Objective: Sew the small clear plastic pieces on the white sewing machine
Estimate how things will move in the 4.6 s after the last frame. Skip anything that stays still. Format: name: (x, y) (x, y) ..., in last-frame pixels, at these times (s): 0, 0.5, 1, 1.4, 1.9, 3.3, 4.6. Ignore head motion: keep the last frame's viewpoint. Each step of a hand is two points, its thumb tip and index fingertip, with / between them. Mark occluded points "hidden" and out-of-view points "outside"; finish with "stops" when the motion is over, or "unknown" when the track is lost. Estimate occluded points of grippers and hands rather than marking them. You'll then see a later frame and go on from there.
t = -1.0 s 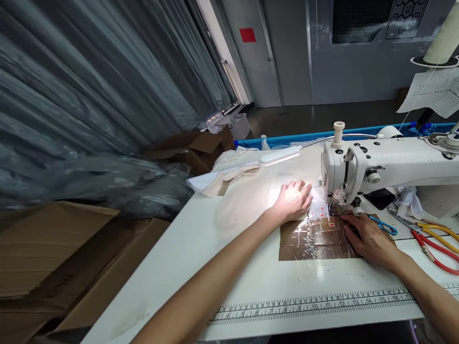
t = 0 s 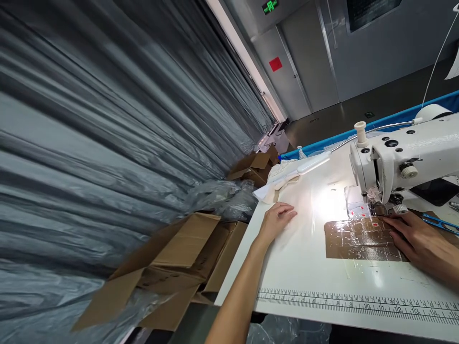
small clear plastic piece: (290, 212) (308, 216) (346, 235) (361, 239) (356, 235) (367, 235) (368, 235)
left hand: (295, 210)/(294, 210) (315, 217)/(314, 222) (333, 224)/(335, 220) (362, 232)/(353, 232) (344, 201)/(339, 204) (369, 231)/(370, 233) (368, 232)/(373, 235)
right hand: (390, 229)/(379, 225) (391, 226)/(378, 222) (391, 226)/(379, 224) (381, 247)/(372, 238) (384, 237)/(368, 230) (388, 218)/(379, 219) (387, 226)/(370, 220)

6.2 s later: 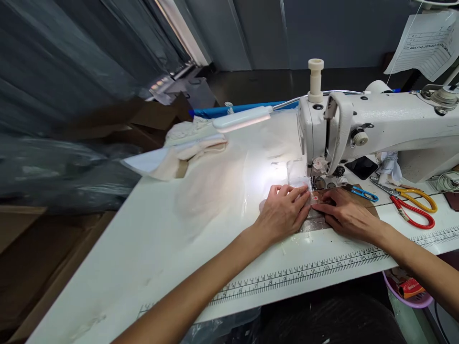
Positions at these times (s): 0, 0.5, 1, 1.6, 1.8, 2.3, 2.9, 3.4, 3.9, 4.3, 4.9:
small clear plastic piece: (306, 210) (303, 205) (304, 204) (304, 204) (305, 203) (306, 210) (308, 210) (307, 211) (308, 206) (307, 205) (306, 200)
left hand: (309, 204)/(312, 194) (309, 198)/(312, 188) (310, 197)/(312, 188) (310, 199)/(313, 188) (309, 195)/(311, 187) (307, 206)/(311, 204) (305, 209)/(312, 208) (308, 209)/(311, 209) (307, 213)/(311, 211) (308, 213)/(310, 210) (310, 209)/(312, 200)
right hand: (326, 212)/(311, 208) (324, 208)/(311, 203) (326, 206)/(310, 202) (325, 207)/(311, 202) (326, 207)/(311, 201) (325, 205)/(311, 201) (325, 206)/(310, 201) (324, 207)/(311, 202) (325, 207)/(311, 202) stops

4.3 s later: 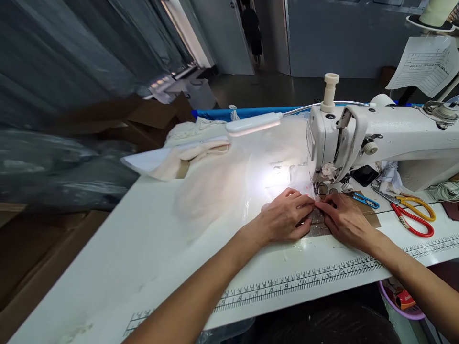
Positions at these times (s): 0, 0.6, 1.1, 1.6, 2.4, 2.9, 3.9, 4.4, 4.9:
small clear plastic piece: (310, 210) (309, 205) (307, 196) (302, 187) (297, 183) (296, 181) hidden hidden (287, 149)
left hand: (311, 218)/(313, 215) (313, 214)/(314, 205) (315, 212)/(314, 199) (315, 211)/(312, 195) (315, 209)/(309, 188) (311, 203)/(308, 186) unknown
right hand: (328, 212)/(315, 206) (328, 210)/(314, 203) (325, 208)/(315, 201) (333, 187)/(331, 197) (335, 195)/(329, 193) (335, 194)/(329, 195) (337, 204)/(321, 206) stops

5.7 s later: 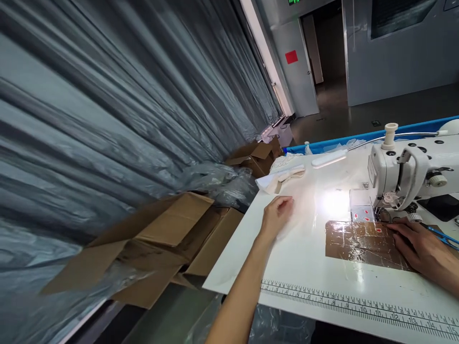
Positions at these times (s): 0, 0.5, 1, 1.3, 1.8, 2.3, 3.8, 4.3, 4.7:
small clear plastic piece: (293, 205) (290, 205) (301, 211) (352, 246) (355, 248) (356, 248) (368, 239) (373, 242) (378, 244)
left hand: (293, 201)/(293, 200) (297, 200)/(296, 192) (302, 206)/(304, 210) (378, 279)/(374, 270) (288, 208)/(293, 198) (313, 231)/(303, 203) (361, 228)/(352, 221) (366, 229)/(371, 232) (374, 235)/(375, 239)
right hand: (395, 233)/(383, 224) (393, 235)/(383, 225) (393, 235)/(383, 224) (396, 236)/(382, 227) (381, 271)/(369, 271) (384, 268)/(372, 268) (387, 255)/(372, 231) (397, 229)/(387, 224) (391, 234)/(380, 230)

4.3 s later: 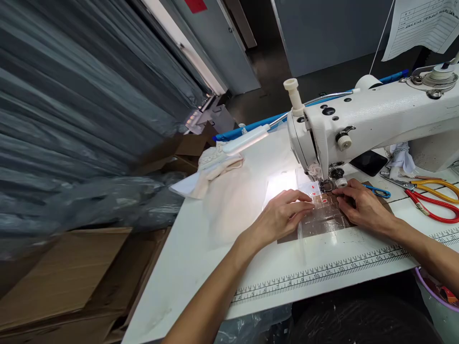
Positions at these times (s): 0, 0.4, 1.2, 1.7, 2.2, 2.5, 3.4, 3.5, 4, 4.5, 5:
small clear plastic piece: (318, 217) (322, 217) (306, 208) (316, 216) (317, 214) (314, 214) (316, 217) (313, 217) (317, 215) (321, 216) (322, 216)
left hand: (307, 208)/(315, 209) (318, 210)/(321, 212) (311, 185)/(311, 189) (316, 227)/(315, 224) (316, 218)/(311, 206) (317, 211)/(316, 195) (309, 207)/(310, 210) (309, 208)/(310, 211) (317, 216)/(320, 221) (321, 216)/(322, 219) (322, 219)/(322, 220)
right hand: (337, 198)/(329, 195) (331, 205)/(323, 203) (324, 207)/(325, 206) (324, 207)/(318, 201) (331, 197)/(322, 197) (327, 212)/(313, 211) (338, 209)/(326, 213) (335, 226)/(316, 224) (333, 205)/(319, 203) (330, 209)/(319, 206) (334, 208)/(321, 206)

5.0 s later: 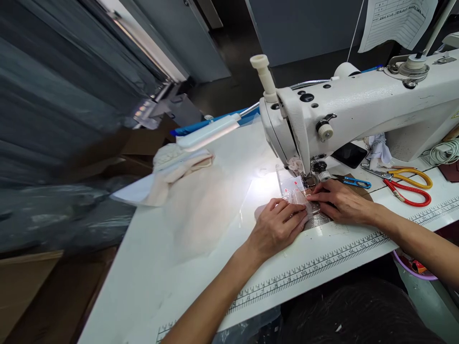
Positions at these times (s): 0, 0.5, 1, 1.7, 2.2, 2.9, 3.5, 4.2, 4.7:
small clear plastic piece: (306, 212) (306, 215) (306, 214) (300, 211) (299, 212) (301, 212) (301, 210) (298, 201) (297, 203)
left hand: (306, 215)/(307, 216) (304, 214)/(306, 216) (304, 214)/(308, 214) (303, 222)/(299, 202) (301, 217)/(298, 205) (303, 218)/(301, 199) (304, 215)/(302, 199) (303, 199)/(305, 185) (301, 199)/(304, 184)
right hand: (318, 203)/(305, 202) (321, 198)/(306, 197) (320, 209)/(305, 209) (321, 213)/(306, 213) (321, 213)/(306, 214) (321, 213)/(306, 214) (320, 213)/(306, 216) (317, 204)/(303, 200) (316, 203)/(302, 200)

